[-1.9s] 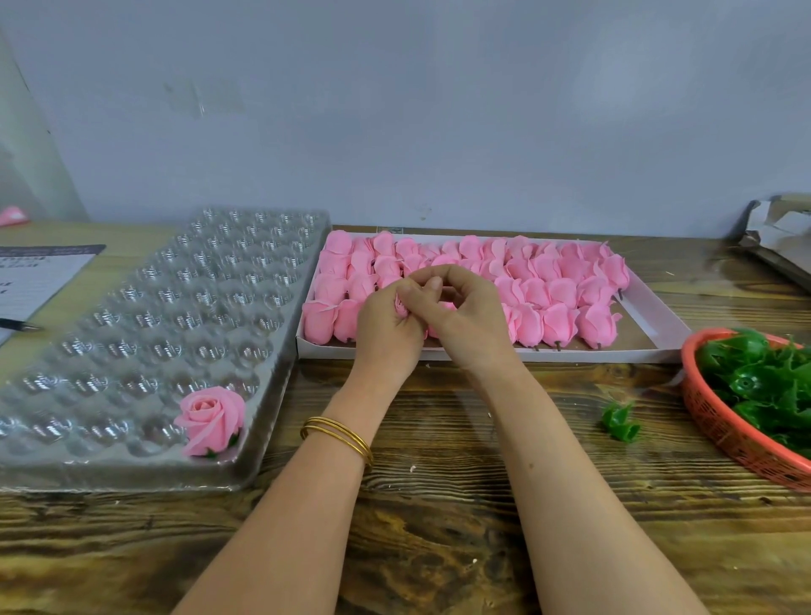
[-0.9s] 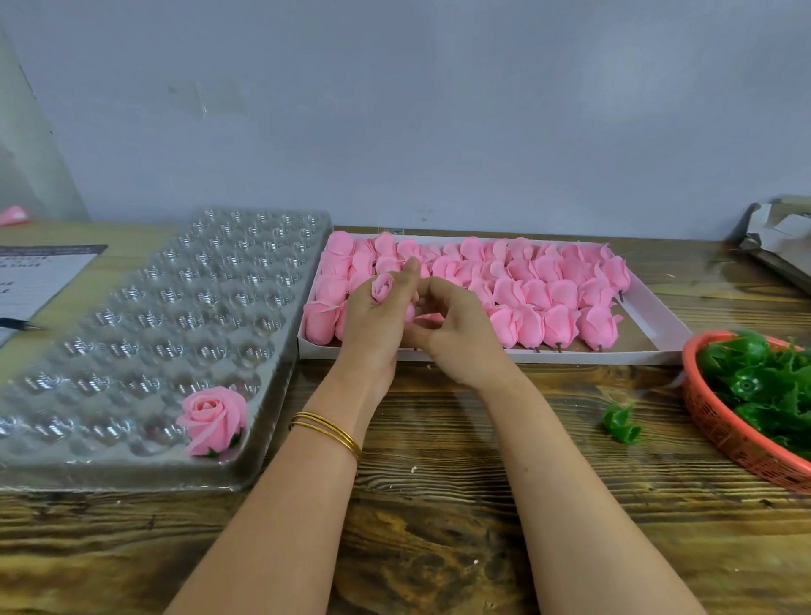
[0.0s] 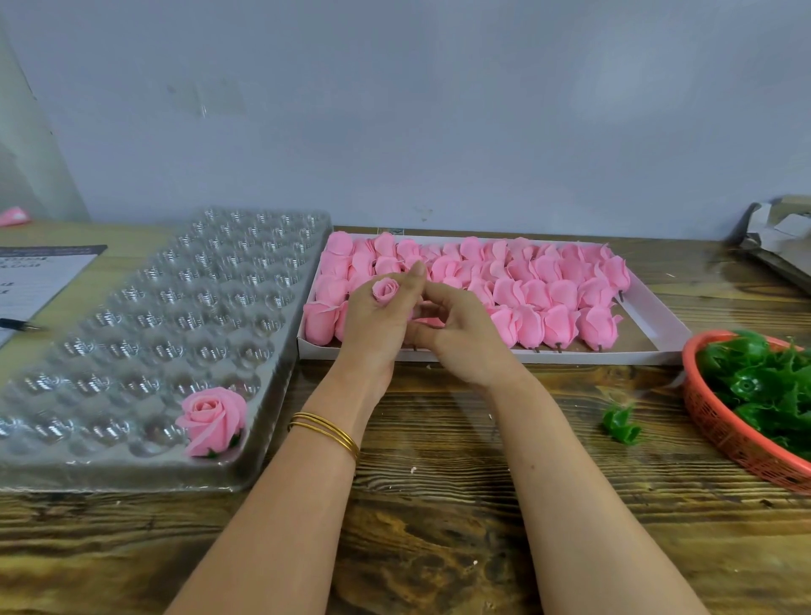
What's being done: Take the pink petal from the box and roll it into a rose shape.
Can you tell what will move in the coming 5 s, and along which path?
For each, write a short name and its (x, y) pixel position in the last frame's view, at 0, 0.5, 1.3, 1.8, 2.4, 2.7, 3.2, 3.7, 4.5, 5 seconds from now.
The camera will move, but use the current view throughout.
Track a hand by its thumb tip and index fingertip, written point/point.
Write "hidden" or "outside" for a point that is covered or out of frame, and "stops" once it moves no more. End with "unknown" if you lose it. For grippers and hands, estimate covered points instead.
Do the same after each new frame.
pink foam rose bud: (385, 292) (380, 290) (400, 306) (401, 303) (383, 290) (390, 293) (388, 291) (393, 291) (404, 305) (398, 305)
left hand: (428, 262)/(438, 282) (412, 258)/(430, 287) (435, 281)/(447, 296) (435, 276)/(451, 281) (416, 258)/(432, 279) (433, 265)/(441, 285) (424, 260)/(441, 284) (442, 273)/(445, 277) (441, 285)/(452, 281) (430, 277)/(445, 282)
right hand: (400, 326)/(385, 289) (408, 315)/(405, 284) (397, 298)/(402, 283) (395, 295)/(402, 281) (396, 334)/(399, 302) (397, 334)/(390, 299) (394, 341)/(395, 301) (404, 329)/(394, 285) (407, 289)/(411, 282) (400, 291)/(404, 284)

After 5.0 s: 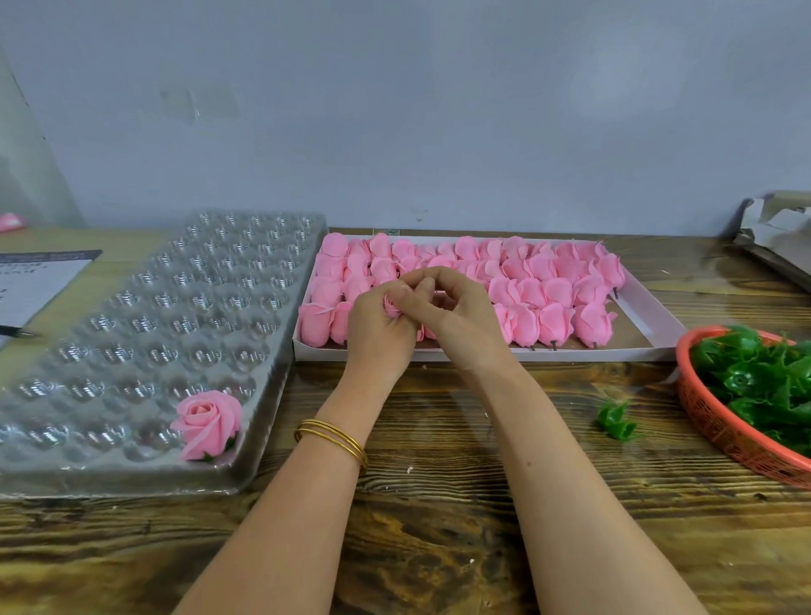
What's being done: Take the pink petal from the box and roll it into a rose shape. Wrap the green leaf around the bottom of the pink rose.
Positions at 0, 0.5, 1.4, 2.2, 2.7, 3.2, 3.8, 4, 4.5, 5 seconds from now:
pink foam rose bud: (393, 306) (378, 291) (377, 291) (374, 290) (372, 291) (372, 290) (374, 291) (376, 291) (365, 290) (374, 297)
green plastic leaf calyx: (616, 421) (616, 421) (616, 421) (616, 421) (616, 421) (587, 409) (502, 343) (444, 330) (419, 307) (414, 314)
left hand: (424, 277)/(439, 282) (409, 258)/(425, 278) (405, 258)/(416, 299) (401, 254)/(423, 291) (401, 256)/(421, 298) (401, 258)/(419, 297) (402, 259)/(421, 298) (404, 260)/(420, 296) (389, 256)/(405, 299) (376, 249)/(401, 294)
right hand: (394, 292)/(398, 284) (389, 334)/(392, 303) (389, 334)/(392, 301) (415, 309)/(415, 299) (565, 403)/(568, 367) (588, 443)/(565, 399) (493, 369)/(477, 324) (438, 355)/(436, 309) (401, 320)/(420, 269) (403, 326)/(401, 279)

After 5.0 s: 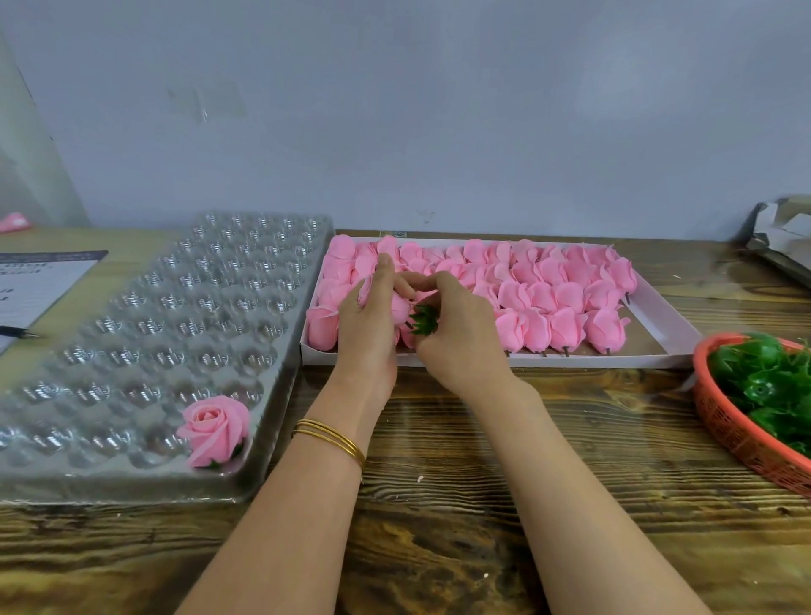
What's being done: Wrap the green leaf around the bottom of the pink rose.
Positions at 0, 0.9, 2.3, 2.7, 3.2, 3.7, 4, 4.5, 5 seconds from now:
left hand: (387, 252)/(412, 299) (392, 256)/(424, 298) (394, 260)/(421, 292) (392, 257)/(422, 291) stops
right hand: (412, 331)/(411, 283) (397, 342)/(406, 305) (411, 316)/(403, 306) (415, 315)/(400, 306) (410, 319)/(401, 309) (408, 324)/(401, 308) (405, 324)/(399, 310) (400, 324)/(401, 312) (401, 330)/(405, 313)

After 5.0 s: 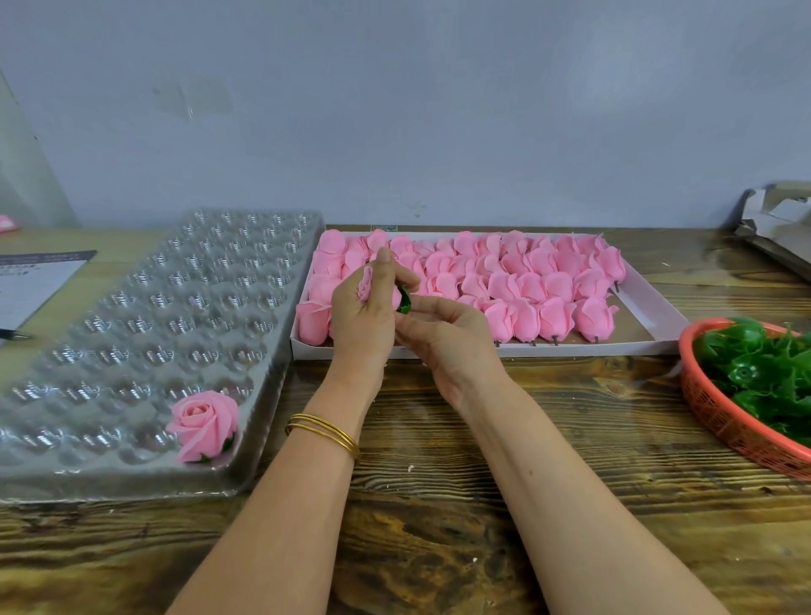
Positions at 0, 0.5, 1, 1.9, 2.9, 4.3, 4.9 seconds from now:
right hand: (390, 323)/(394, 305) (388, 318)/(392, 302) (398, 305)/(392, 301) (398, 312)/(390, 294) (405, 313)/(385, 296) (405, 311)/(395, 294) (394, 318)/(396, 295)

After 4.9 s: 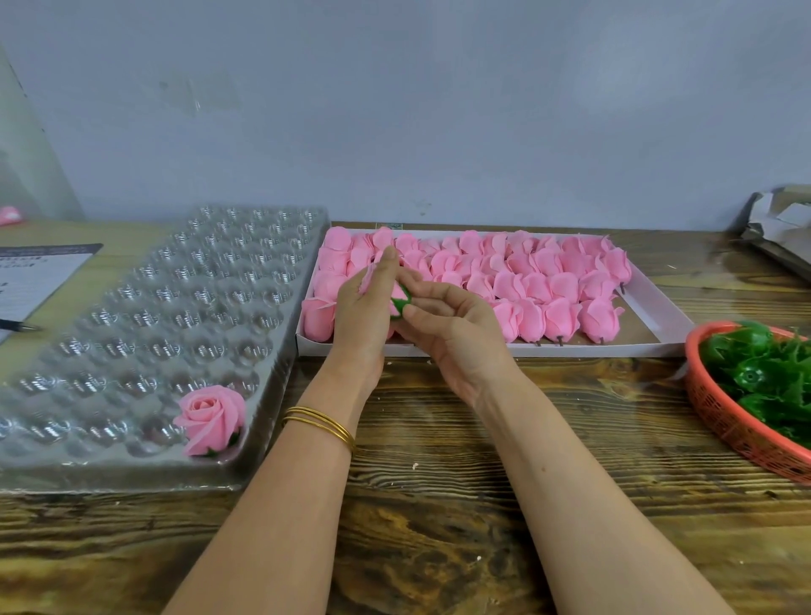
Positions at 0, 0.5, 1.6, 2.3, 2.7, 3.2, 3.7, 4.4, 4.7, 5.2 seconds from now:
pink foam rose bud: (383, 288) (384, 290) (389, 293) (397, 293) (408, 283) (401, 291) (391, 286) (396, 297) (392, 293) (398, 290)
green plastic leaf calyx: (400, 303) (399, 310) (401, 317) (400, 330) hidden hidden hidden hidden hidden hidden
left hand: (390, 246)/(420, 284) (392, 249)/(416, 295) (416, 256)/(445, 272) (434, 263)/(446, 267) (462, 298)/(438, 284) (455, 299)/(444, 301) (453, 290)/(428, 285) (411, 294)/(423, 298) (400, 280)/(415, 289) (401, 291)/(419, 303)
right hand: (400, 315)/(403, 293) (404, 310)/(389, 301) (401, 324)/(399, 302) (400, 323)/(394, 300) (410, 319)/(430, 280) (405, 329)/(418, 282) (431, 319)/(415, 279) (390, 265)/(375, 280) (379, 269)/(367, 276) (375, 290)/(375, 265)

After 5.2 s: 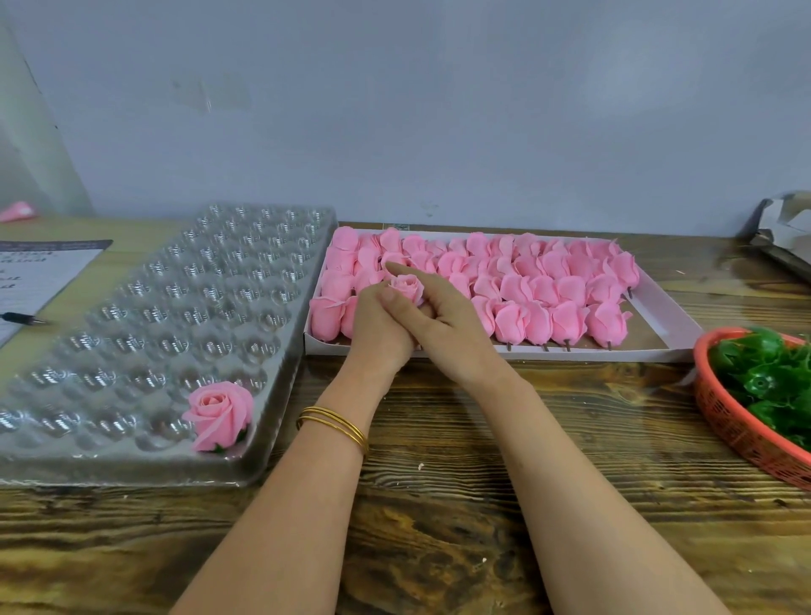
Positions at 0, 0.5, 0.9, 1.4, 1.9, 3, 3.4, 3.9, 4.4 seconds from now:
pink foam rose bud: (405, 290) (415, 298) (417, 304) (423, 300) (418, 295) (432, 309) (427, 303) (421, 301) (418, 306)
left hand: (408, 291)/(426, 304) (448, 302)/(449, 299) (442, 312)/(456, 302) (431, 295)/(443, 298) (425, 298)/(445, 308) (465, 340)/(472, 315) (460, 343)/(450, 331) (453, 319)/(459, 311) (436, 293)/(452, 308)
right hand: (384, 289)/(384, 265) (423, 264)/(414, 262) (404, 282)/(401, 288) (400, 294)/(398, 286) (395, 301)/(396, 270) (427, 288)/(415, 283) (413, 306)/(404, 287) (432, 269)/(422, 265) (410, 292)/(407, 290)

